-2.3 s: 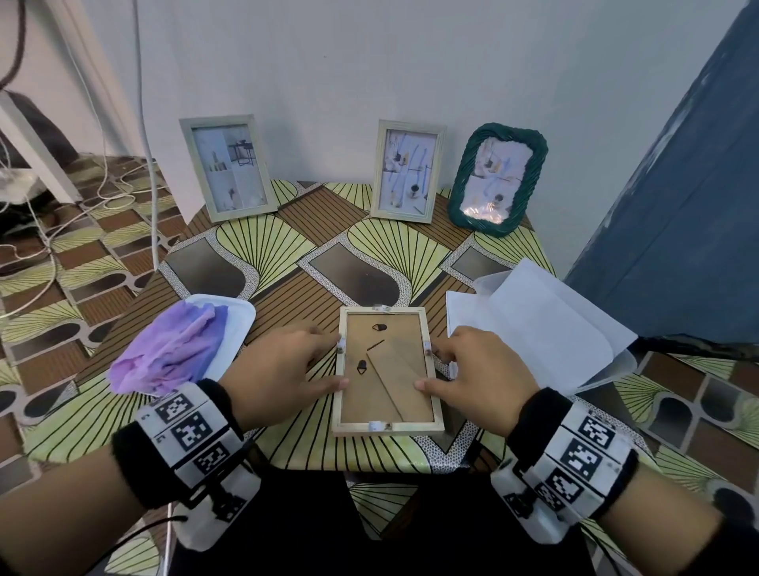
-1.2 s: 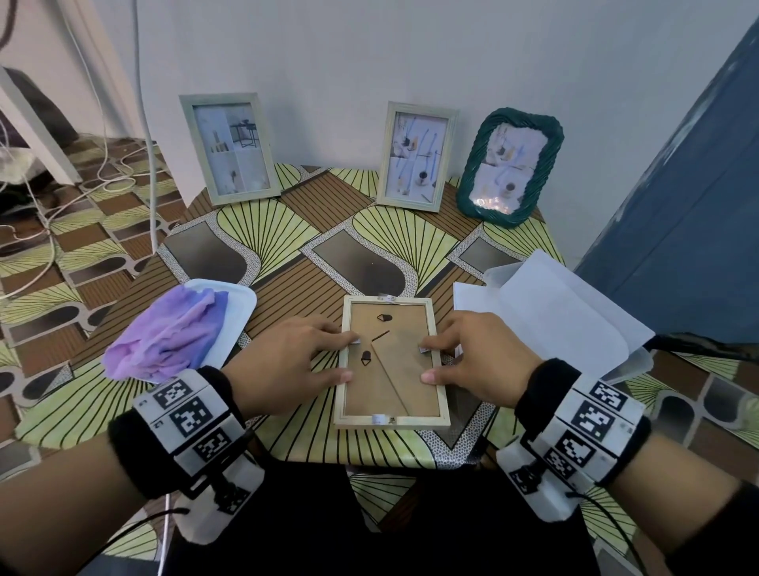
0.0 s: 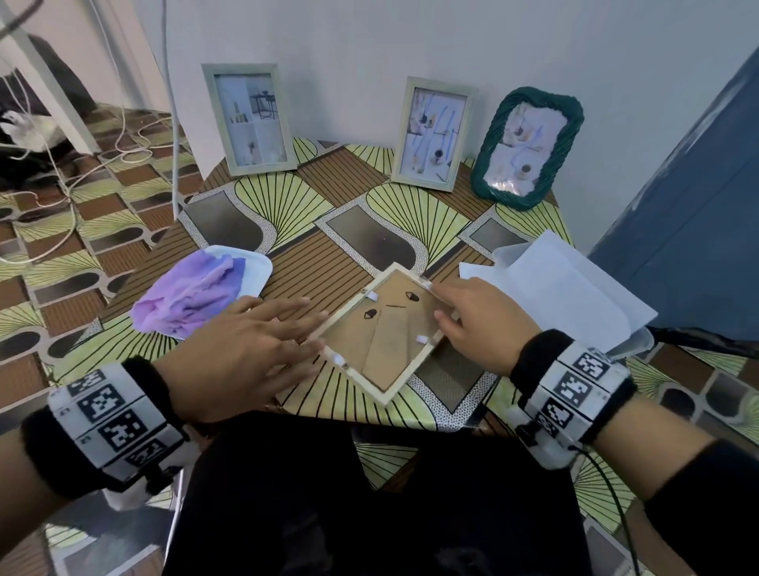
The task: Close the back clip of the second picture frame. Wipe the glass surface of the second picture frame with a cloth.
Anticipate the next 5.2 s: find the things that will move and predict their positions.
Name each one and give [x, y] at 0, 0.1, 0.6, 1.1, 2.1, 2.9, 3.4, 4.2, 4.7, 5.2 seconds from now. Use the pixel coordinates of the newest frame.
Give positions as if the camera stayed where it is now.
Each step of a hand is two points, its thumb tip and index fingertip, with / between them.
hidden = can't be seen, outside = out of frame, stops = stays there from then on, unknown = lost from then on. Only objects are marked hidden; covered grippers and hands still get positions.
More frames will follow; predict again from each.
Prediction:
light wooden picture frame with cat photo: [383, 333] [381, 330] [377, 321] [378, 320] [380, 320] [382, 309] [358, 306] [355, 319] stops
purple and pink cloth: [190, 293] [190, 293] [190, 293] [190, 293] [190, 293] [190, 293] [190, 293] [208, 277] [206, 289] [281, 253]
left hand: [315, 370]/[319, 356] [312, 353]/[311, 337] [330, 322]/[325, 278] [324, 333]/[324, 289] [379, 369]/[391, 309] [382, 273]/[401, 257] [318, 274]/[330, 269] [233, 283]/[232, 242] [196, 315]/[206, 294] [279, 267]/[295, 243]
right hand: [438, 308]/[433, 303] [443, 314]/[443, 318] [443, 330]/[455, 338] [432, 334]/[428, 321] [434, 342]/[430, 309] [475, 252]/[442, 273] [386, 343]/[394, 331] [387, 339]/[392, 292] stops

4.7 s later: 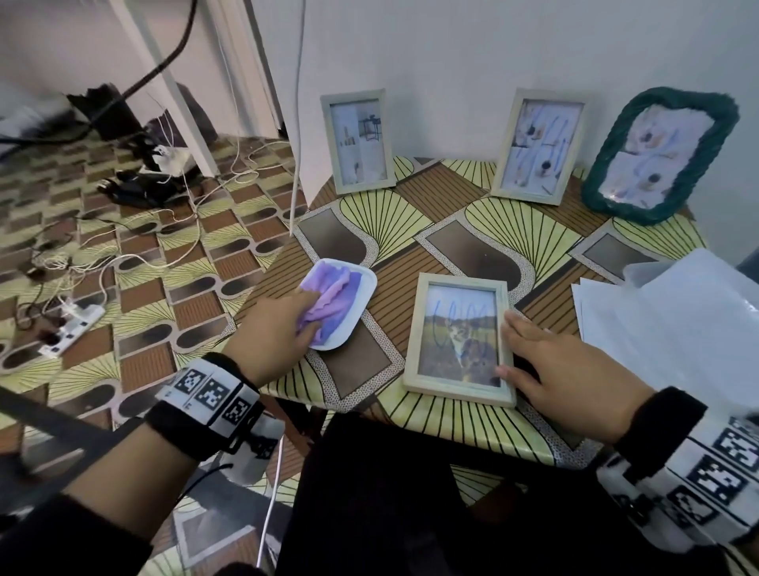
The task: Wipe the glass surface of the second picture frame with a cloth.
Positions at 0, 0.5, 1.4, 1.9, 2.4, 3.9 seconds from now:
light wooden picture frame with cat photo: [460, 337] [459, 337] [499, 338] [489, 335] [495, 327] [498, 328]
purple and pink cloth: [324, 299] [406, 270] [496, 330] [492, 312] [496, 313] [508, 337]
left hand: [314, 323]/[320, 304] [396, 283]/[412, 260] [438, 278]/[456, 254] [447, 332]/[444, 280] [471, 369]/[462, 287] [465, 362]/[466, 287]
right hand: [493, 361]/[496, 313] [493, 360]/[495, 311] [497, 303]/[501, 300] [496, 335]/[479, 331] [482, 343]/[479, 308] [500, 362]/[477, 343]

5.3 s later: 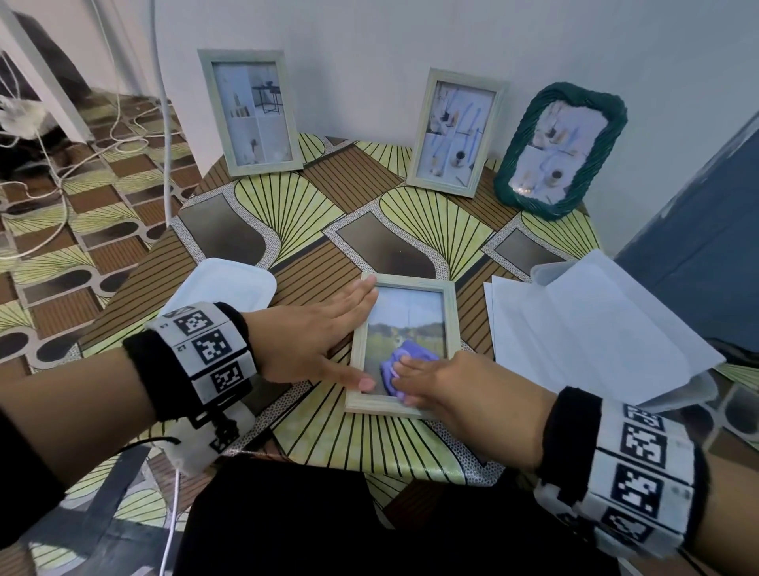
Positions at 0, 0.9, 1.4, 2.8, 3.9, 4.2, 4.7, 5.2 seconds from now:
light wooden picture frame with cat photo: [404, 343] [410, 345] [409, 349] [415, 347] stops
purple and pink cloth: [409, 367] [407, 313] [393, 337] [396, 315] [438, 358] [437, 352] [427, 352] [354, 294]
left hand: [372, 387]/[378, 288] [378, 386]/[380, 289] [376, 388]/[378, 291] [374, 400]/[381, 294] [395, 345]/[405, 298] [477, 399]/[448, 328] [437, 383]/[437, 332] [354, 312]/[365, 294]
right hand: [404, 394]/[389, 387] [404, 320]/[401, 320] [379, 357]/[367, 343] [380, 339]/[377, 328] [501, 360]/[464, 333] [475, 389]/[456, 344] [465, 418]/[458, 349] [455, 369]/[450, 342]

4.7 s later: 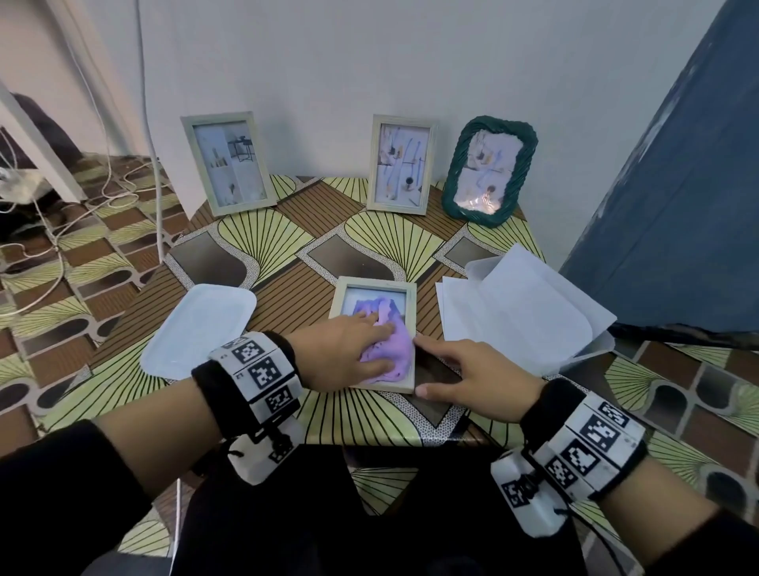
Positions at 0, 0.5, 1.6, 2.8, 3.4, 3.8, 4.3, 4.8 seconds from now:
light wooden picture frame with cat photo: [371, 334] [366, 332] [363, 332] [392, 281] [375, 284] [335, 194] [307, 136] [311, 156]
purple and pink cloth: [382, 340] [311, 293] [193, 294] stops
left hand: [391, 364]/[393, 326] [315, 309]/[325, 295] [266, 303]/[281, 257] [340, 282]/[349, 239] [327, 281]/[333, 233] [294, 175]/[290, 129] [276, 127]/[262, 89] [287, 153]/[276, 123]
right hand: [415, 389]/[409, 336] [402, 349]/[394, 325] [406, 335]/[398, 314] [444, 251]/[419, 246] [421, 260]/[401, 246] [377, 173]/[377, 124] [337, 125]/[334, 79] [339, 150]/[339, 111]

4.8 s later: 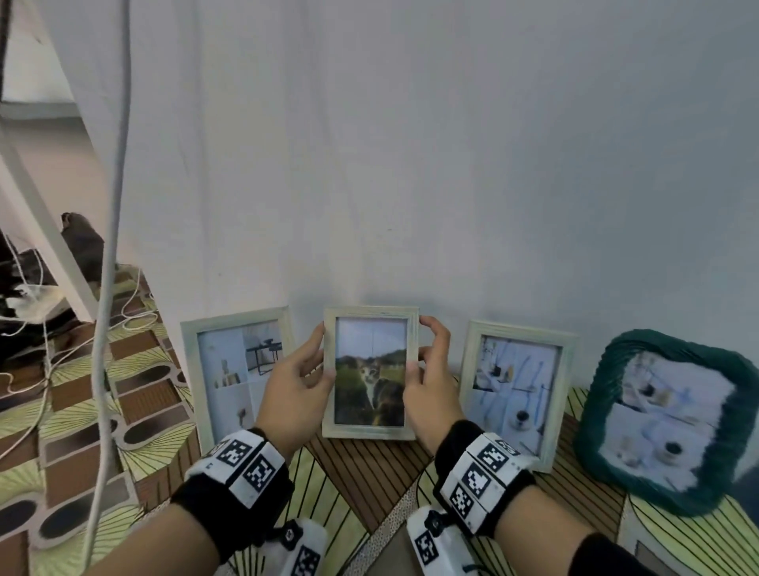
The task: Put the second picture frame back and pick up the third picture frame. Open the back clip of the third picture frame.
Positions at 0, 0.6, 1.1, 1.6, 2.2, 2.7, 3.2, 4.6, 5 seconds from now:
light wooden picture frame with blue-streaked collage: [514, 393] [514, 393] [514, 393] [518, 392] outside outside outside outside outside
left hand: [333, 367]/[321, 319] [336, 356]/[318, 312] [491, 377]/[459, 331] [481, 373]/[459, 340] unknown
right hand: [411, 359]/[417, 311] [439, 353]/[444, 316] [578, 385]/[591, 358] [580, 384]/[576, 360] outside outside outside outside outside

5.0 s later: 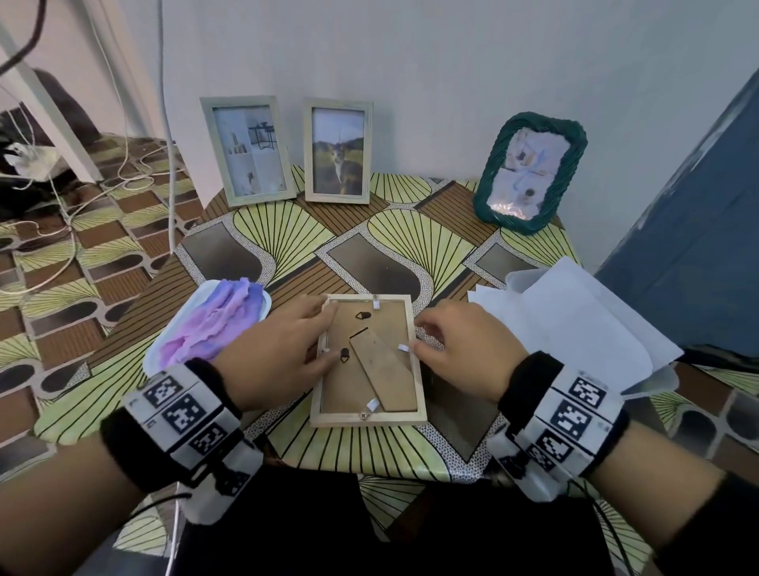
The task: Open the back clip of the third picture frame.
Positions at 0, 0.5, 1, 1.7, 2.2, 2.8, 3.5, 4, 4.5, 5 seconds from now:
light wooden picture frame with blue-streaked collage: [369, 359] [368, 358] [367, 358] [369, 357] [366, 354] [377, 343] stops
left hand: [342, 349]/[342, 300] [337, 341]/[337, 313] [331, 332]/[339, 306] [324, 364]/[334, 356] [312, 440]/[309, 401] [329, 339]/[320, 295] [331, 325]/[330, 290] [328, 310]/[333, 288] [329, 320]/[315, 320] [356, 326]/[360, 301]
right hand: [408, 337]/[421, 341] [395, 338]/[418, 343] [406, 330]/[421, 343] [385, 317]/[369, 289] [376, 334]/[370, 300] [437, 344]/[434, 345] [428, 332]/[458, 346] [439, 316]/[460, 330] [428, 314]/[449, 337] [409, 394]/[432, 401]

